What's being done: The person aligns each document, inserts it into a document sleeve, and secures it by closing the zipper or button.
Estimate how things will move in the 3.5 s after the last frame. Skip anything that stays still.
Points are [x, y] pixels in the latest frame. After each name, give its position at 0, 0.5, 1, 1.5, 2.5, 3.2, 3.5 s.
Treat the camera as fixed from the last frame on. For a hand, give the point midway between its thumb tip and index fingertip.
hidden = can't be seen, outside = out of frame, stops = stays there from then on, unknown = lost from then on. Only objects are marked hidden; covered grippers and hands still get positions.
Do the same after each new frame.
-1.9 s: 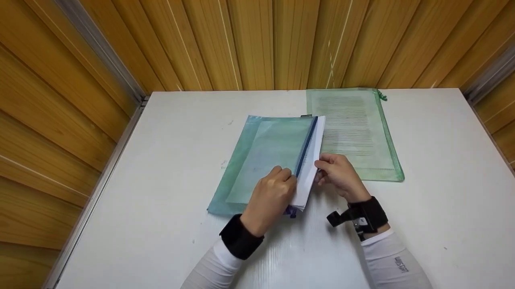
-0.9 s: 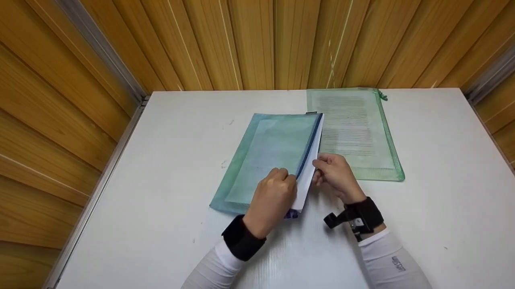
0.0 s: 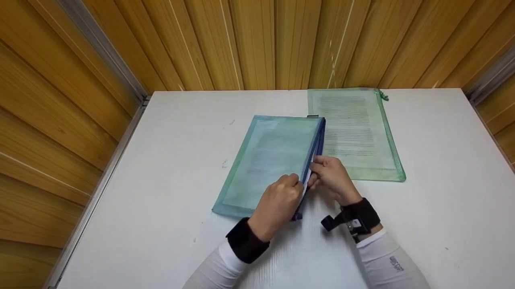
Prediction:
left hand: [302, 191] [307, 195] [302, 194] [293, 184] [291, 175] [293, 182] unknown
right hand: [315, 170] [314, 171] [313, 170] [310, 176] [291, 197] [296, 177] unknown

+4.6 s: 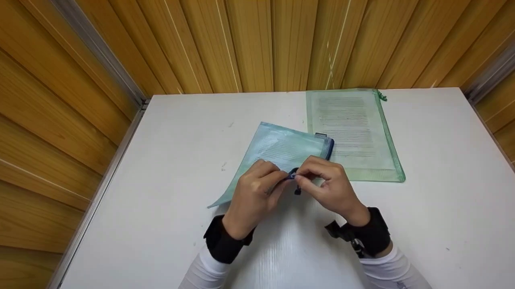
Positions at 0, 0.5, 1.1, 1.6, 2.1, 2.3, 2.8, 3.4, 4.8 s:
blue-green mesh zipper pouch: [274, 161] [274, 161] [276, 163] [275, 163] [275, 163] [276, 163] [278, 162] [281, 160] [284, 158]
left hand: [294, 182] [293, 180] [293, 183] [292, 183] [292, 183] [290, 183] [287, 184] [282, 187] [280, 186]
right hand: [300, 181] [301, 181] [303, 179] [303, 180] [303, 180] [304, 178] [306, 176] [310, 174] [317, 165]

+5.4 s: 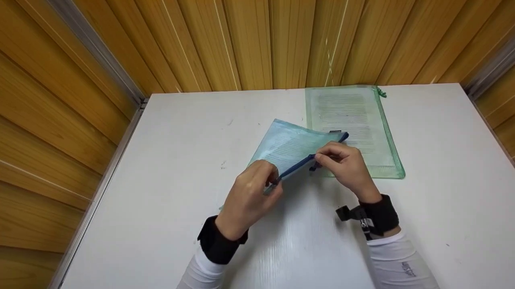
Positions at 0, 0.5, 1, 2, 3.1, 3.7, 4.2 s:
right hand: [320, 160] [322, 157] [326, 154] [332, 150] [338, 149] [343, 147] [342, 147]

